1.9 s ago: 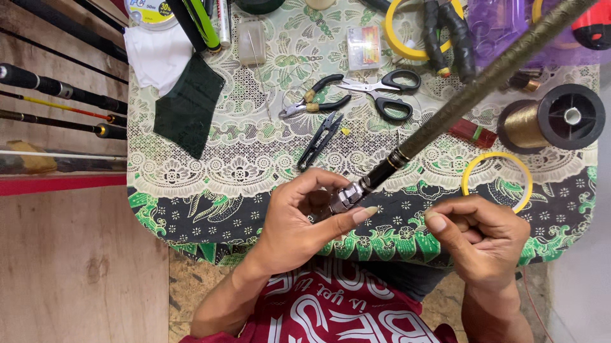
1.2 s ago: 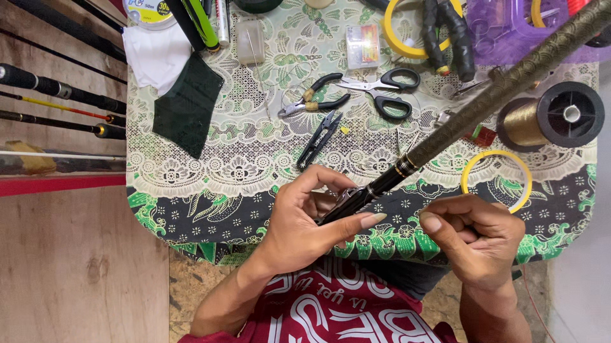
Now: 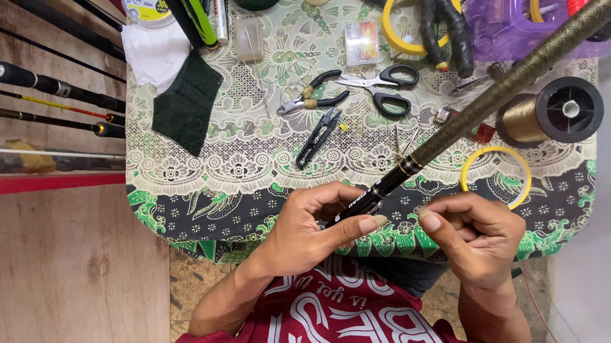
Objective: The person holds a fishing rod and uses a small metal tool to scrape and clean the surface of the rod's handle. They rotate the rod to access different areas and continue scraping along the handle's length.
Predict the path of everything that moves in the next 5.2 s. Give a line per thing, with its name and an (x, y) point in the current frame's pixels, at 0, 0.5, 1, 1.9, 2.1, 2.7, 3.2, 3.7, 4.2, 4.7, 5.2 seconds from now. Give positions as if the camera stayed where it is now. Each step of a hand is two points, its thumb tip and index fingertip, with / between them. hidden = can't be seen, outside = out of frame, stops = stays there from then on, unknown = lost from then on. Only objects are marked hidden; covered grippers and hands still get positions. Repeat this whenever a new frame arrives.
fishing rod: (439, 142) (433, 139) (439, 147) (430, 139) (432, 137) (429, 137) (423, 140) (418, 134) (433, 141) stops
left hand: (375, 222)/(372, 213) (374, 221)/(364, 201) (378, 233)/(377, 207) (373, 225)/(358, 201) (372, 221)/(349, 195) (374, 225)/(354, 194) (366, 224)/(366, 232) (373, 228)/(349, 205) (365, 228)/(362, 211) (374, 227)/(354, 204) (365, 226)/(359, 205)

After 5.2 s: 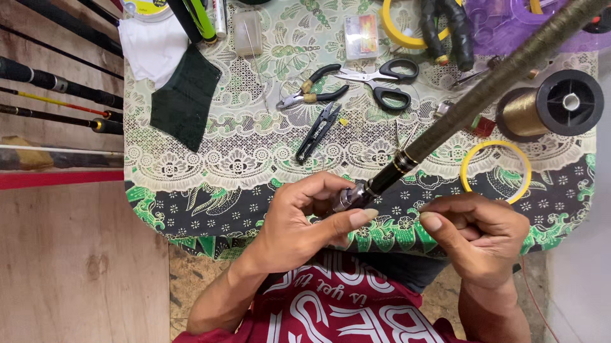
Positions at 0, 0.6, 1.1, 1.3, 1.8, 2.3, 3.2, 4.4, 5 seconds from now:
left hand: (365, 218)/(359, 198) (374, 218)/(355, 191) (366, 216)/(369, 195) (371, 219)/(368, 190) (371, 222)/(365, 199) (364, 222)/(370, 224) (369, 240)/(361, 211) (364, 220)/(368, 192) (369, 224)/(370, 198)

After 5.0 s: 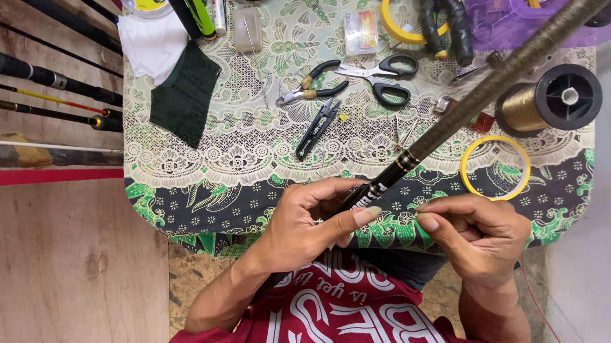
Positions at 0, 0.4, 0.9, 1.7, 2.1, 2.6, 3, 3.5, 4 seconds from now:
fishing rod: (435, 134) (436, 138) (439, 144) (434, 144) (428, 136) (413, 122) (424, 134) (425, 138) (428, 142)
left hand: (370, 216)/(371, 192) (375, 222)/(373, 194) (373, 228)/(385, 209) (370, 228)/(379, 209) (385, 231)/(381, 201) (380, 213)/(362, 190) (378, 222)/(379, 203) (379, 226)/(368, 201) (372, 222)/(376, 209)
right hand: (423, 213)/(428, 206) (421, 217)/(426, 209) (418, 217)/(424, 208) (413, 217)/(420, 208) (412, 215)/(417, 204) (425, 212)/(421, 206) (420, 211)/(423, 207) (418, 217)/(422, 211) (413, 220)/(417, 213)

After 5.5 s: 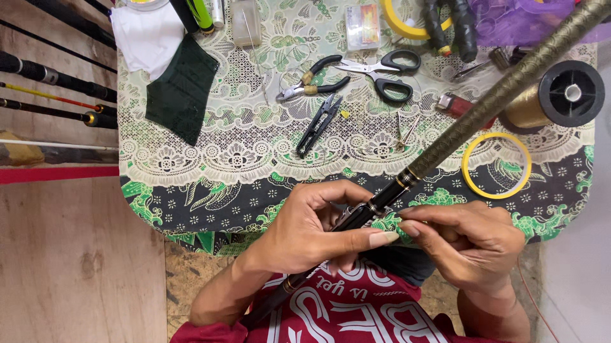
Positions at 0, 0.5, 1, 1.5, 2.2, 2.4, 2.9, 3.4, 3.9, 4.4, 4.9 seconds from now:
fishing rod: (438, 151) (434, 145) (411, 134) (334, 122) (325, 125) (320, 122) (314, 119) (312, 117) (305, 107) (338, 99) (353, 102)
thin metal needle tool: (257, 60) (257, 60) (257, 60) (257, 60) (245, 42) (239, 101) (211, 118) (209, 115) (228, 111) (373, 181) (352, 186)
left hand: (383, 241)/(376, 215) (389, 223)/(381, 217) (365, 203)/(360, 195) (305, 198)/(305, 183) (288, 206)/(291, 191) (287, 195)/(289, 183) (283, 189)/(286, 177) (285, 186)/(284, 179) (282, 175)/(280, 171) (308, 174)/(302, 157) (320, 176)/(307, 157)
right hand: (404, 220)/(409, 207) (404, 217)/(408, 206) (381, 207)/(383, 204) (308, 97)/(313, 96) (257, 62)/(265, 76) (232, 89)/(240, 96) (213, 117)/(233, 125) (216, 116)/(234, 124) (242, 112)/(251, 116) (391, 185)/(393, 184) (374, 191)/(378, 191)

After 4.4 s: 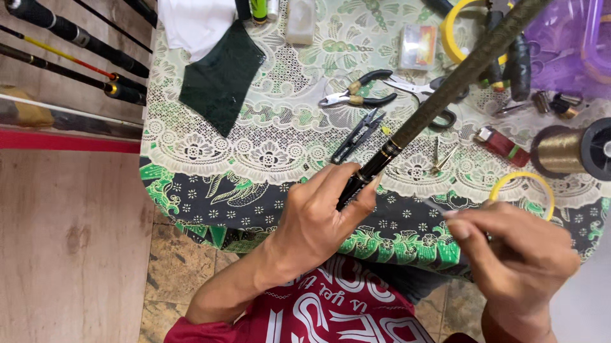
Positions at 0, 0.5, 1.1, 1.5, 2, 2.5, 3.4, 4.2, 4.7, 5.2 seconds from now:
fishing rod: (418, 122) (434, 128) (432, 128) (433, 129) (434, 130) (428, 129) (405, 148) (437, 124) (485, 149) (510, 141)
thin metal needle tool: (442, 211) (424, 214) (430, 214) (426, 215) (423, 214) (448, 218) (308, 49) (308, 59) stops
left hand: (374, 193)/(360, 172) (387, 196)/(368, 174) (386, 193)/(369, 173) (385, 195)/(368, 176) (386, 197)/(368, 175) (385, 195)/(365, 175) (359, 223)/(347, 196) (389, 201)/(373, 175) (433, 220)/(411, 192) (445, 206)/(428, 187)
right hand: (451, 216)/(450, 214) (435, 219)/(438, 220) (442, 217)/(445, 219) (436, 219)/(440, 221) (435, 219)/(439, 223) (462, 223)/(459, 221) (310, 59)/(313, 79) (426, 304)/(440, 327) outside (530, 245)/(516, 226)

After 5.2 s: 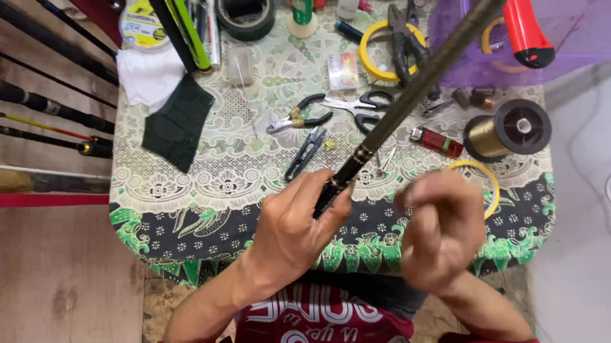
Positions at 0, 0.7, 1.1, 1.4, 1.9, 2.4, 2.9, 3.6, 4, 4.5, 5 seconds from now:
fishing rod: (384, 128) (382, 74) (375, 83) (372, 89) (371, 91) (385, 98) (375, 87) (369, 87) (371, 100) (376, 112) (374, 115)
metal thread bobbin holder: (384, 164) (384, 164) (384, 164) (384, 164) (384, 164) (384, 164) (384, 164) (384, 164) (379, 164) (386, 172) (391, 188)
left hand: (347, 191)/(335, 178) (346, 143)/(335, 137) (344, 150)/(327, 153) (337, 146)/(336, 153) (343, 160)/(332, 142) (339, 171)/(335, 146) (334, 160)/(322, 145) (336, 162)/(325, 152) (338, 174)/(335, 152) (339, 186)/(340, 182) (338, 190)/(331, 191)
right hand: (421, 211)/(411, 198) (374, 152)/(365, 163) (368, 152)/(362, 163) (366, 156)/(360, 165) (367, 156)/(359, 165) (371, 150)/(362, 149) (387, 140)/(368, 125) (383, 135)/(389, 128) (374, 162)/(385, 162) (393, 181)/(387, 176) (393, 202)/(428, 160)

